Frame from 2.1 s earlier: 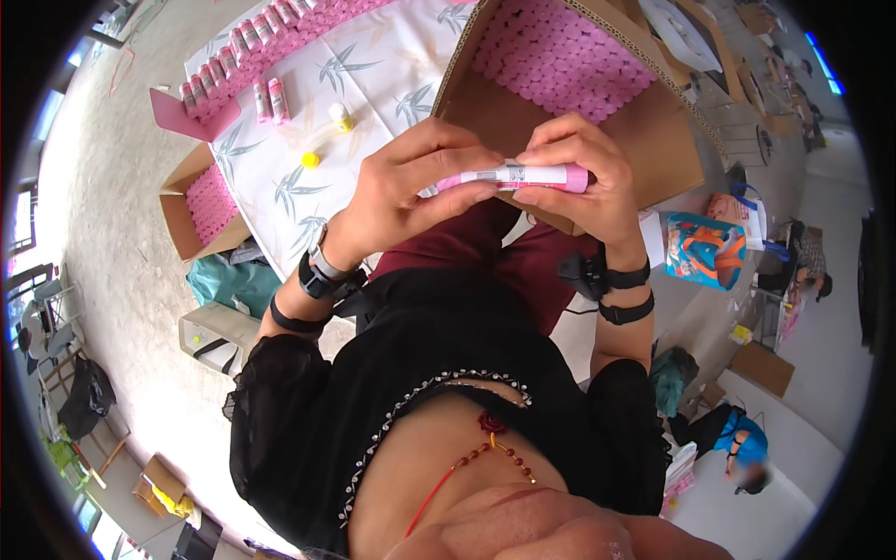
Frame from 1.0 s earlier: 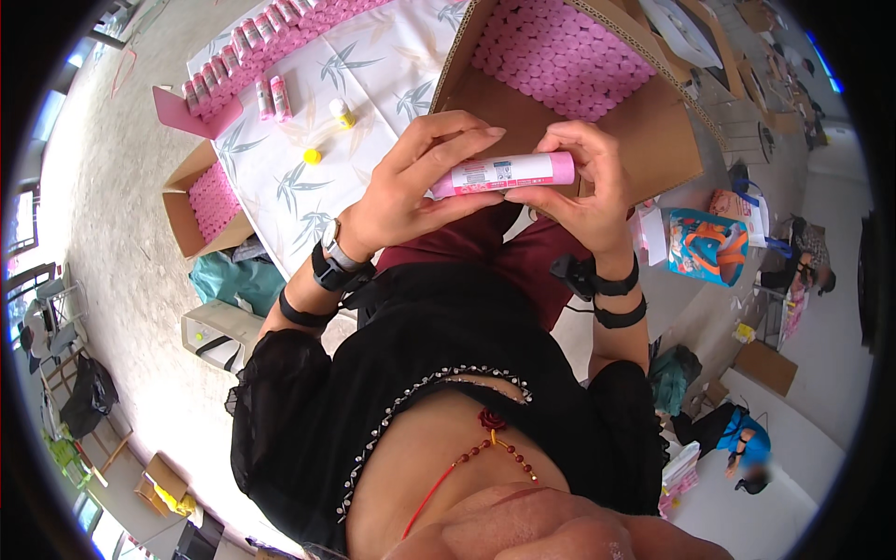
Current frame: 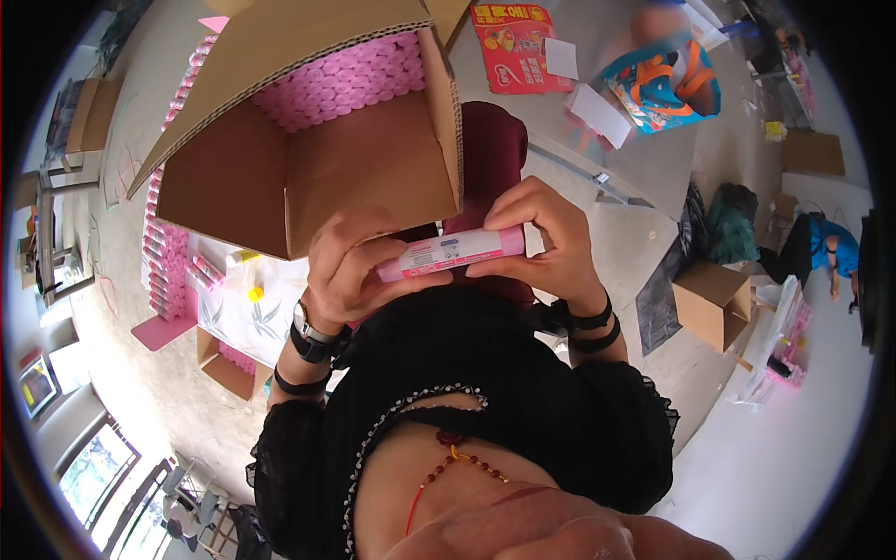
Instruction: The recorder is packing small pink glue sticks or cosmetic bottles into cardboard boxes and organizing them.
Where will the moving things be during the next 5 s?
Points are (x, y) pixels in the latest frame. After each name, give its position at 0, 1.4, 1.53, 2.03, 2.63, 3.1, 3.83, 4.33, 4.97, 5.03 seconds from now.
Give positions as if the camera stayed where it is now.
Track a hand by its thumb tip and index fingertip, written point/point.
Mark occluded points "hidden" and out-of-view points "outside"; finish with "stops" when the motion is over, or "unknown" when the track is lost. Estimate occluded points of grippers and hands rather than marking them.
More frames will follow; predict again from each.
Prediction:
pink tube with white label: (452, 252) hidden hidden outside outside outside outside outside stops
left hand: (435, 273)/(401, 243) (321, 274)/(309, 257) (320, 273)/(309, 255) (306, 281)/(298, 274) (320, 274)/(302, 259) (318, 271)/(302, 256) (313, 268)/(295, 252) (309, 260)/(297, 247) (306, 264)/(301, 255) (308, 266)/(304, 257)
right hand: (472, 274)/(488, 229) (525, 35)/(525, 35) (521, 20)/(523, 21) unknown

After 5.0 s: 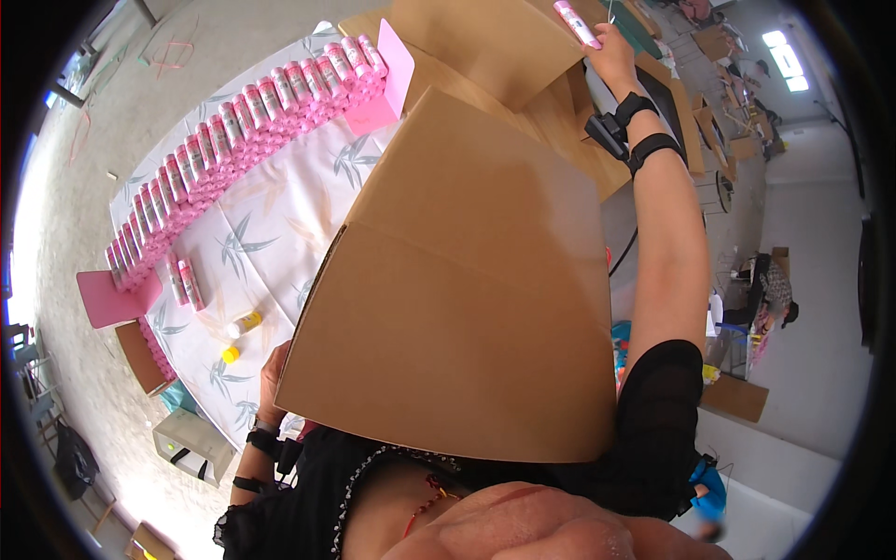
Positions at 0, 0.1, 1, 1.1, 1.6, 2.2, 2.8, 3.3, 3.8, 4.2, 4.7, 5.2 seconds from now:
pink tube with white label: (577, 25) (575, 25) (634, 136) (634, 195) hidden hidden hidden hidden hidden hidden hidden hidden
yellow glue stick cap: (230, 354) (230, 354) (230, 354) (230, 354) (230, 354) (231, 349) (206, 328) (207, 325) (206, 352) (217, 363) (231, 370) (252, 416)
yellow glue stick: (244, 323) (244, 323) (244, 323) (244, 323) (244, 323) (244, 323) (244, 323) (247, 318) (240, 353) (246, 369) (251, 376) (277, 418)
left hand: (300, 366)/(295, 349) (299, 367)/(295, 350) (294, 372)/(289, 360) (291, 374)/(286, 367) (290, 382)/(287, 365) (239, 347)/(223, 331) (204, 319)/(203, 311) (216, 324)/(203, 311) (203, 349)/(202, 332) (214, 361)/(213, 342) (227, 367)/(229, 350) (263, 420)/(254, 395)
right hand: (582, 45)/(595, 28) (583, 45)/(594, 27) (637, 151)/(646, 136) (628, 205)/(637, 196) (512, 287)/(516, 278) (630, 375)/(637, 362) (287, 401)/(274, 373) (251, 321)/(253, 290) (239, 357)/(240, 335) (247, 372)/(242, 350) (248, 383)/(244, 363) (267, 434)/(271, 409)

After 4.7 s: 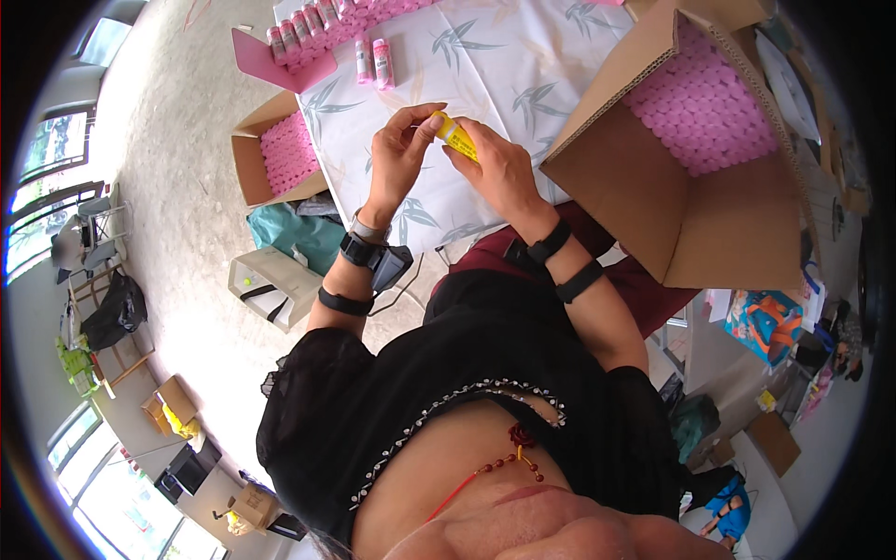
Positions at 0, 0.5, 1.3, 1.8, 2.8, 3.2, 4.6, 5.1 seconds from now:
yellow glue stick cap: (441, 125) (463, 169) (743, 337) (727, 360) (729, 354) stops
yellow glue stick: (461, 141) (488, 186) (728, 334) (715, 349) stops
left hand: (436, 120)/(440, 109) (474, 179)/(469, 152) (474, 157)/(474, 128) (463, 156)/(459, 131) outside outside outside outside
right hand: (450, 150)/(460, 123) (473, 197)/(486, 173) (736, 327)/(734, 327) (714, 349)/(726, 350) (727, 355)/(733, 353) (718, 359)/(723, 362) (679, 346)/(685, 346) (671, 350)/(677, 349)

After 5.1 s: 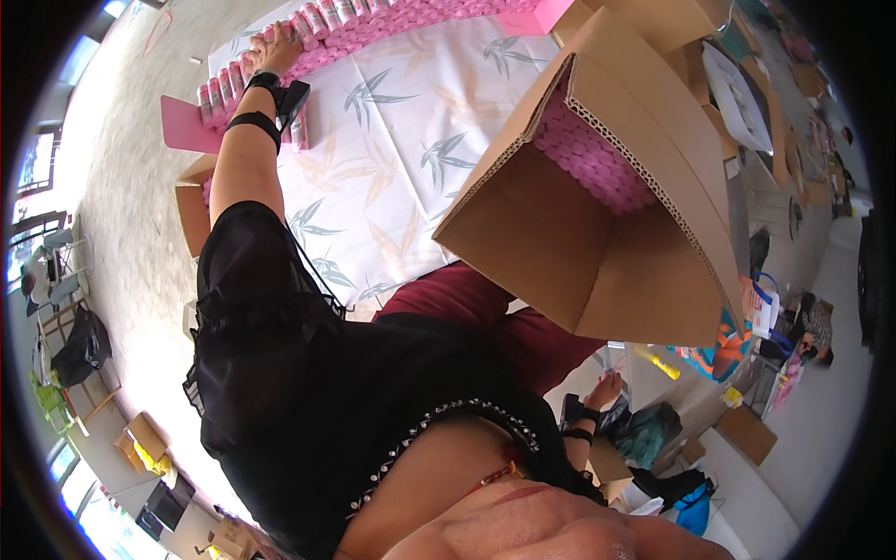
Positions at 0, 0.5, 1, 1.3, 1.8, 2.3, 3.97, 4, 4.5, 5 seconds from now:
pink tube with white label: hidden (272, 43) (393, 181) (427, 227) (452, 237) (451, 227) (599, 232) (599, 231) (610, 237) (614, 224)
pink tube with white label: hidden (256, 51) (326, 168) (391, 232) (415, 228) (363, 184) (352, 205) stops
pink tube with white label: hidden (241, 59) (274, 158) (378, 203) (402, 203) hidden (328, 189) stops
left hand: (300, 39)/(277, 21) (283, 40)/(254, 29) (222, 166)/(310, 116) (369, 208)/(392, 182) (426, 214)/(401, 178) (366, 189)/(358, 156) (587, 244)/(601, 229) stops
right hand: (610, 373)/(617, 370) (614, 372)/(619, 366) (632, 361)/(638, 355) (615, 343)/(617, 332) (499, 347)/(498, 332) (444, 246)/(455, 211) (578, 275)/(581, 253) (575, 277)/(582, 255) (571, 277)/(606, 257) (587, 238)/(605, 222)

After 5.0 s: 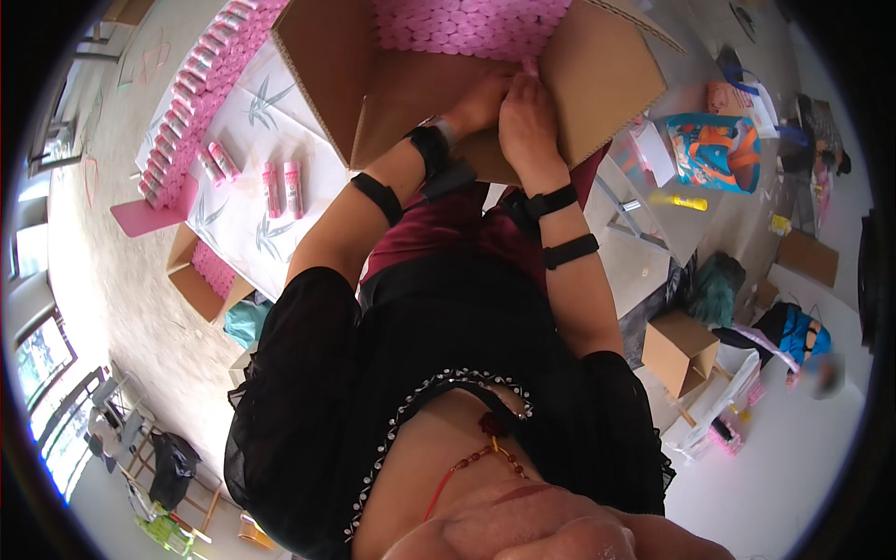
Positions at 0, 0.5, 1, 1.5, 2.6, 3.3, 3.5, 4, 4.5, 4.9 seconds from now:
pink tube with white label: (293, 189) (293, 189) (313, 201) (476, 75) (516, 78) (517, 77) (513, 74) stops
pink tube with white label: (272, 190) (272, 190) (272, 190) (272, 190) (272, 190) (375, 187) (462, 96) (496, 80) stops
left hand: (521, 100)/(531, 82) (338, 170)/(336, 150) (308, 224)/(299, 217) (470, 93)/(460, 77) (402, 158)/(413, 135) (351, 216)/(344, 175) (455, 125)/(453, 94) (501, 100)/(506, 82) (491, 99)/(500, 86) (493, 97)/(503, 86)

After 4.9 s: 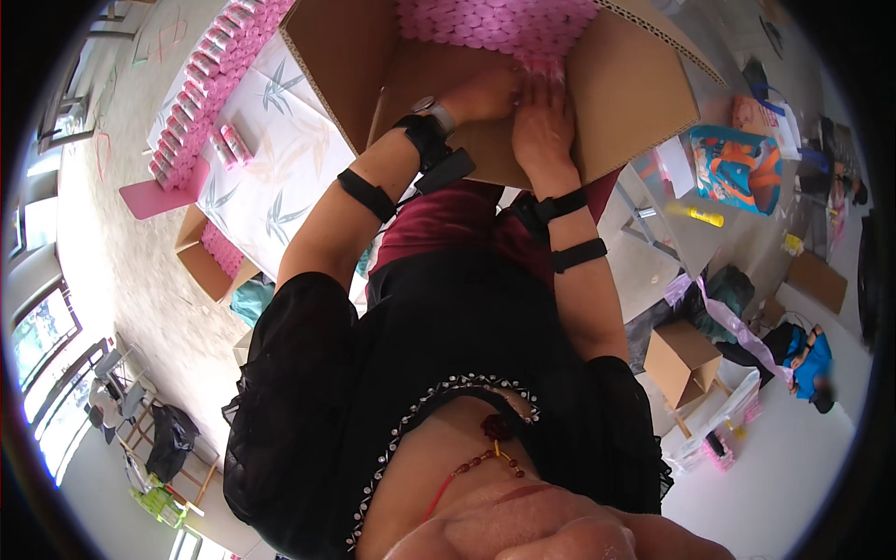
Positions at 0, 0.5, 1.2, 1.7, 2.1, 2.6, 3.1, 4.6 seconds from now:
pink tube with white label: (235, 144) (235, 144) (249, 155) (487, 80) (506, 73) (518, 72) (512, 79) (503, 75)
pink tube with white label: (223, 148) (223, 148) (223, 148) (223, 148) (223, 148) (223, 148) (226, 139) (486, 74)
left hand: (517, 95)/(528, 85) (332, 139)/(337, 118) (246, 179)/(254, 170) (477, 106)/(469, 84) (511, 92)/(503, 73) (505, 101)/(509, 91) (240, 143)/(217, 150) (487, 92)/(489, 66)
right hand: (525, 104)/(532, 75) (530, 107)/(532, 73) (534, 107)/(535, 76) (523, 104)/(529, 74) (525, 107)/(531, 79) (519, 102)/(520, 69) (521, 107)/(519, 70) (514, 111)/(512, 76)

